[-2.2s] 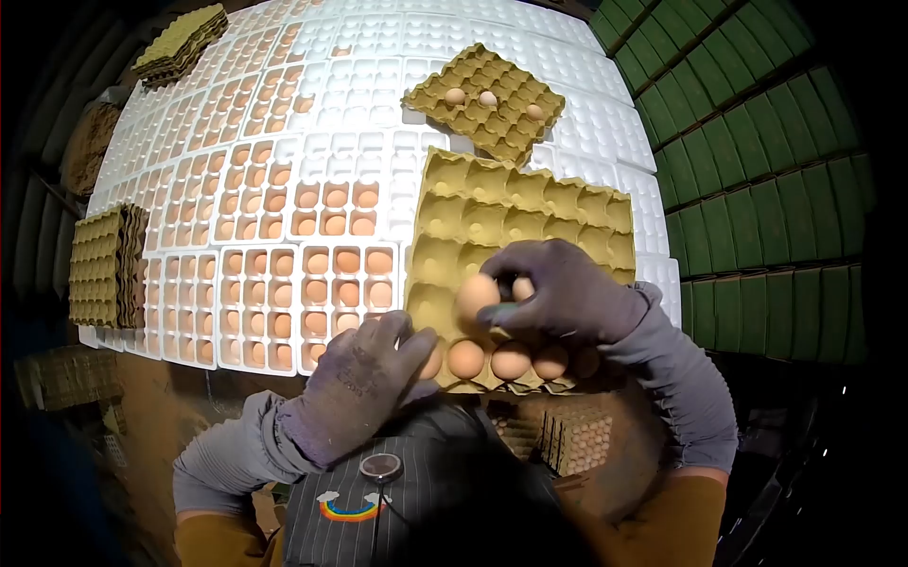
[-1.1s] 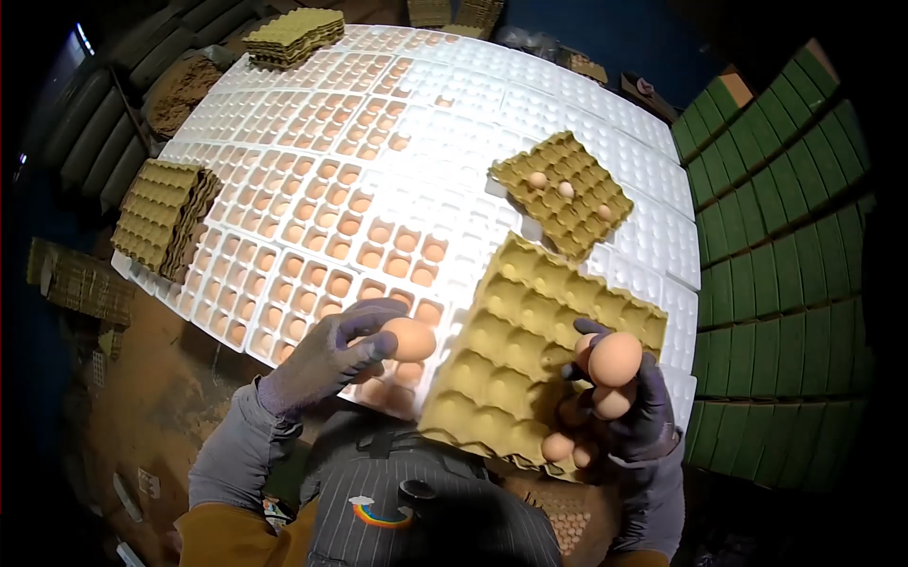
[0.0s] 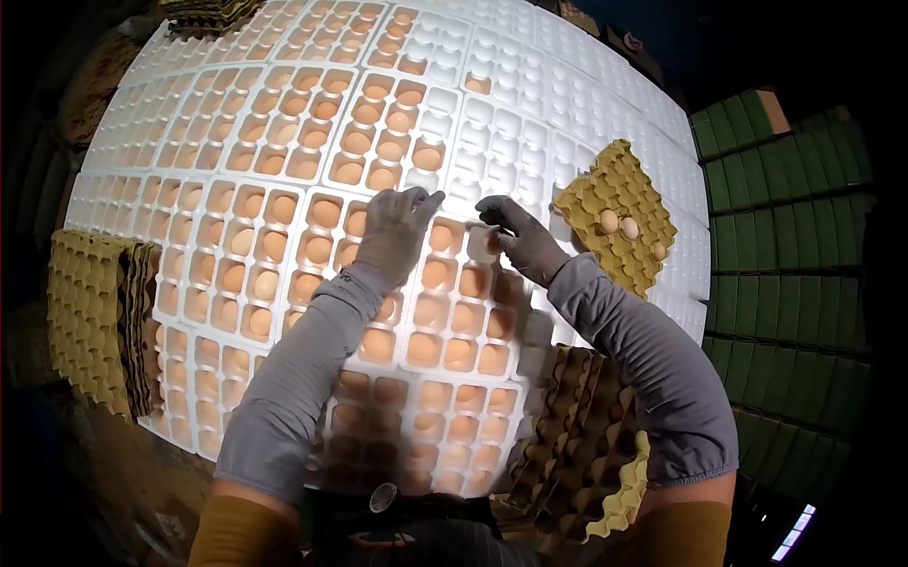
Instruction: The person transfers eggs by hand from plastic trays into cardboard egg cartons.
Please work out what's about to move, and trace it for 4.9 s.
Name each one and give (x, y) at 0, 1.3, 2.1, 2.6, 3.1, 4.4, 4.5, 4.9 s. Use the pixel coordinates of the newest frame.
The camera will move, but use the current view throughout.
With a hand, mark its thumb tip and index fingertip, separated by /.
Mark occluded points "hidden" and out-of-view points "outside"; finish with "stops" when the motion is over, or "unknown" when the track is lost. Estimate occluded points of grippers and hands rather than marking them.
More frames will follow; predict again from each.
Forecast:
cardboard egg tray: (619, 461) (619, 461) (619, 461) (619, 461) (619, 461) (619, 461) (619, 461) (643, 453)
handful of brown eggs: hidden (689, 484) (658, 487) (708, 482) (616, 346) (527, 188) stops
handful of brown eggs: hidden (667, 501) (684, 518) (694, 525) (427, 318) (502, 195) stops
left hand: (414, 227)/(440, 195) (658, 504)/(675, 482) (675, 528)/(681, 513) (709, 508)/(686, 510) (446, 325)/(420, 278) (490, 152)/(481, 121) (501, 175)/(487, 136) (589, 520)/(591, 454)
right hand: (498, 239)/(479, 208) (695, 490)/(707, 472) (658, 505)/(671, 489) (732, 480)/(706, 468) (626, 370)/(612, 330) (676, 282)/(673, 239) (732, 398)/(742, 364) (690, 476)/(682, 454)

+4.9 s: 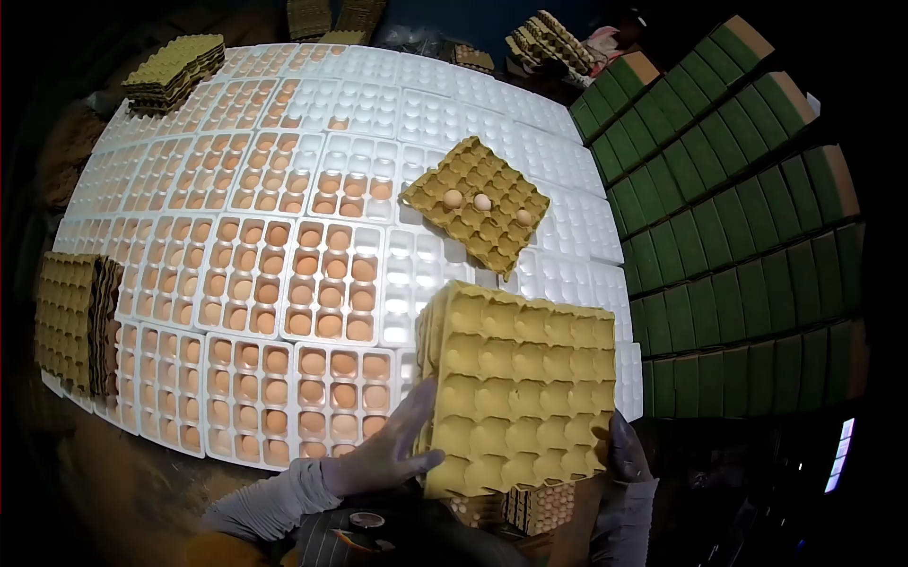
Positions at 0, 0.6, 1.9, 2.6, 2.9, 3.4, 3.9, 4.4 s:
cardboard egg tray: (525, 390) (169, 301) (64, 316) stops
cardboard egg tray: hidden (460, 505) (502, 390) (283, 392) (226, 382) stops
stack of filled cardboard egg trays: hidden (392, 500) (490, 406) (292, 404) (235, 396) hidden hidden hidden
handful of brown eggs: hidden hidden hidden (375, 275) (375, 275) (254, 260) (205, 249) (178, 275)
handful of brown eggs: hidden hidden hidden (197, 291) (197, 291) (149, 304) (180, 295) (130, 309)
left hand: (443, 451)/(427, 375) (175, 446)/(111, 412) (426, 375)/(426, 353) (200, 382)/(220, 363) (164, 379)/(177, 366) (143, 313)/(143, 279) (172, 303)/(166, 279) (139, 351)/(138, 314)
right hand: (617, 416)/(607, 399) (306, 505)/(330, 430) (560, 395)/(552, 378) (401, 364)/(380, 348) (317, 358)/(309, 345) (254, 263)/(252, 234) (194, 247)/(204, 242) (183, 284)/(196, 259)

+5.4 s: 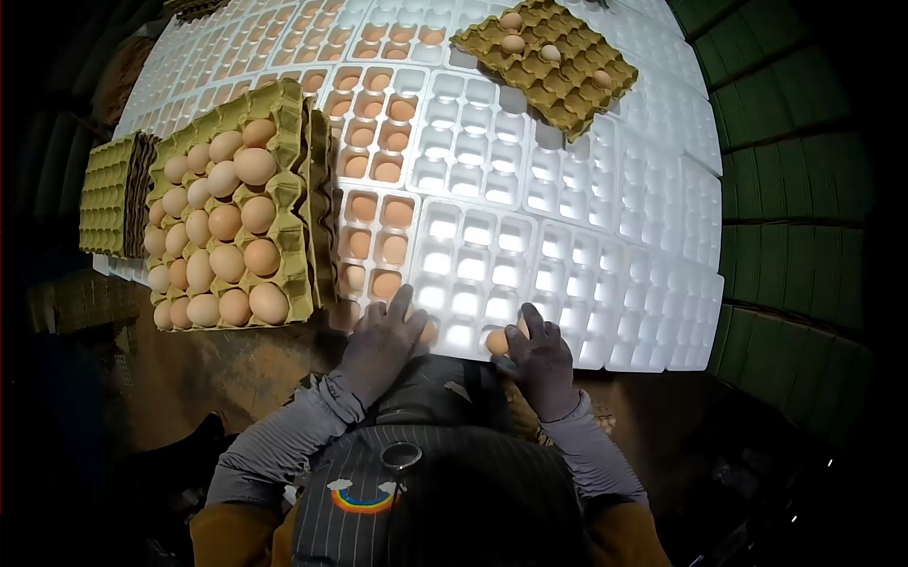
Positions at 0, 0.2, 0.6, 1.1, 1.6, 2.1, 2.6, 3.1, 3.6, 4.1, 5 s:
handful of brown eggs: (502, 339) (499, 336) (484, 340) hidden hidden hidden hidden hidden hidden hidden hidden
handful of brown eggs: (423, 330) (421, 324) (419, 310) hidden hidden hidden hidden hidden hidden hidden hidden
handful of brown eggs: hidden hidden hidden (255, 136) (268, 95) (258, 125) (241, 157) (463, 222) (513, 259) (505, 246) hidden
handful of brown eggs: hidden hidden hidden (131, 212) (137, 157) (193, 146) (198, 145) (167, 163) (443, 247) (439, 226) hidden
left hand: (427, 350)/(426, 317) (444, 323)/(445, 294) (492, 306)/(498, 267) (140, 194)/(140, 163) (149, 146)/(160, 141) (204, 150)/(205, 134) (206, 160)/(209, 130) (159, 128)/(215, 174) (443, 263)/(438, 229) (496, 204)/(495, 171) (148, 219)/(150, 189)
right hand: (499, 356)/(508, 329) (466, 357)/(459, 335) (493, 305)/(504, 272) (248, 137)/(240, 110) (215, 123)/(238, 103) (227, 114)/(233, 104) (210, 160)/(227, 146) (493, 170)/(418, 185) (511, 273)/(517, 256) (511, 225)/(510, 203) (174, 189)/(180, 165)

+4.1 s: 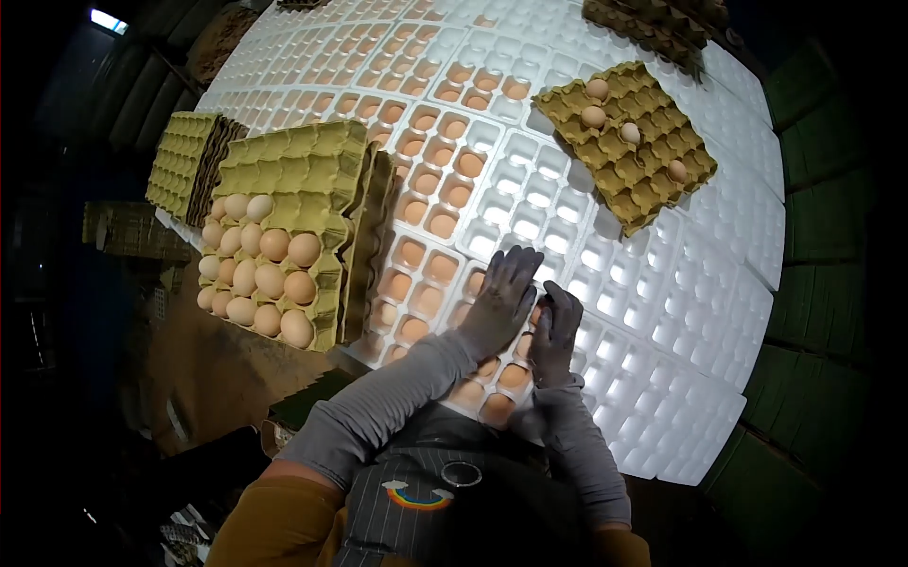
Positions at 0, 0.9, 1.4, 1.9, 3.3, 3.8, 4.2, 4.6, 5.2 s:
handful of brown eggs: hidden (240, 206) (216, 180) (214, 190) (574, 272) (531, 252) (482, 230) hidden hidden
handful of brown eggs: hidden (219, 209) (188, 227) (201, 245) (468, 231) (458, 224) (447, 218) hidden hidden
handful of brown eggs: hidden hidden hidden hidden hidden hidden (304, 251) (293, 239) (287, 243)
handful of brown eggs: hidden hidden hidden hidden hidden hidden (239, 240) (242, 241) (221, 269)
left hand: (531, 290)/(538, 258) (210, 212)/(216, 186) (185, 224)/(196, 209) (203, 278)/(206, 256) (481, 256)/(471, 227) (542, 192)/(540, 159) (459, 330)/(461, 287) (238, 248)/(242, 215) (216, 278)/(218, 247)
right hand: (543, 310)/(548, 289) (235, 203)/(245, 179) (211, 157)/(218, 159) (203, 201)/(218, 187) (560, 291)/(576, 266) (546, 222)/(551, 191) (462, 242)/(461, 214) (275, 242)/(274, 214) (250, 252)/(281, 229)

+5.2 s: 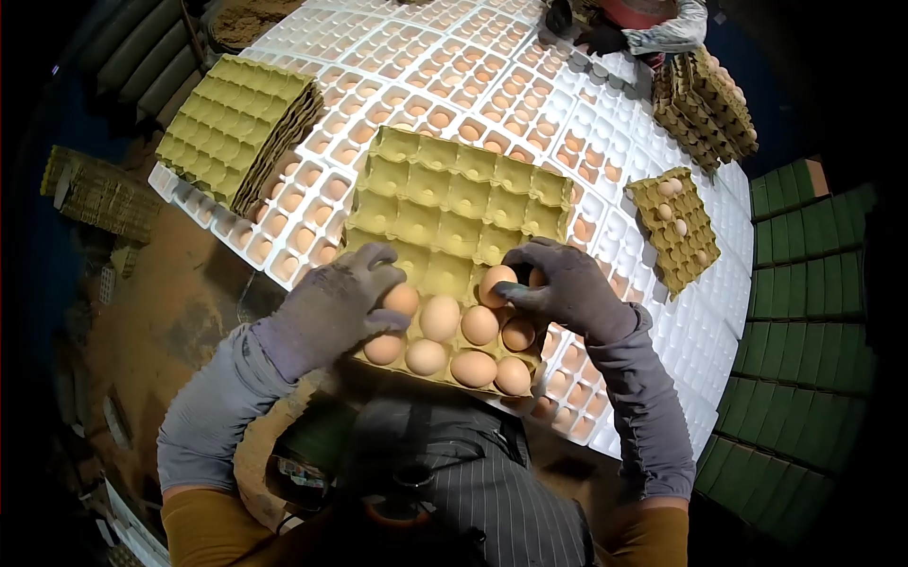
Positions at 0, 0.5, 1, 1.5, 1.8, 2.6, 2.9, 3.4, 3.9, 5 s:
handful of brown eggs: (505, 285) (520, 330) (494, 278) (643, 369) (652, 453) hidden hidden hidden hidden hidden
handful of brown eggs: (399, 301) (442, 315) (399, 300) (560, 438) (614, 446) (627, 415) hidden hidden hidden hidden
handful of brown eggs: hidden hidden hidden hidden hidden hidden (531, 388) (565, 361) (552, 327) (640, 438)
handful of brown eggs: hidden hidden hidden hidden hidden hidden (431, 390) (345, 346) (359, 341) (631, 403)
left hand: (400, 313)/(397, 270) (444, 336)/(440, 289) (338, 269)/(410, 270) (567, 442)/(570, 406) (612, 465)/(619, 437) (646, 430)/(661, 412) (589, 444)/(608, 425) (340, 352)/(340, 311) (378, 357)/(375, 314) (633, 423)/(634, 397)
right hand: (499, 294)/(515, 271) (526, 345)/(532, 319) (501, 309)/(504, 271) (689, 366)/(646, 344) (647, 457)/(661, 445) (645, 426)/(656, 413) (625, 430)/(640, 413) (540, 380)/(543, 344) (530, 344)/(523, 289) (638, 439)/(646, 429)

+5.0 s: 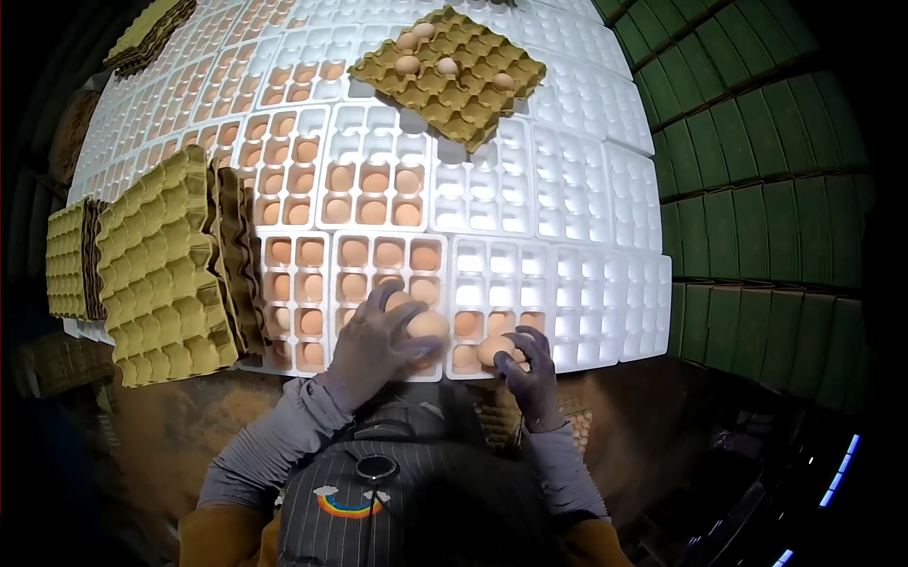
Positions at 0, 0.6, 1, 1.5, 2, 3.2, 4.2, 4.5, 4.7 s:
cardboard egg tray: (163, 272) (163, 272) (163, 272) (156, 274) (64, 261) stops
stack of filled cardboard egg trays: (238, 262) (238, 262) (238, 262) (199, 273) (168, 282) (182, 278) stops
handful of brown eggs: (501, 352) (538, 277) (487, 271) hidden hidden hidden hidden hidden hidden
handful of brown eggs: (417, 320) (466, 267) (466, 267) hidden hidden hidden hidden hidden hidden
handful of brown eggs: hidden hidden hidden hidden hidden (91, 265) (138, 352) (390, 228) (446, 194)
handful of brown eggs: hidden hidden hidden hidden hidden (116, 260) (191, 310) (473, 243) (531, 206)
left hand: (432, 347)/(422, 309) (525, 252)/(529, 226) (406, 304)/(395, 252) (113, 344)/(103, 322) (66, 304)/(60, 322) (98, 266)/(102, 254) (139, 343)/(160, 316) (408, 259)/(394, 218) (452, 216)/(446, 186)
right hand: (493, 356)/(504, 336) (535, 263)/(537, 245) (512, 261)/(507, 239) (192, 333)/(204, 262) (139, 295)/(155, 233) (124, 274)/(127, 253) (200, 327)/(212, 303) (464, 261)/(485, 237) (519, 226)/(533, 210)

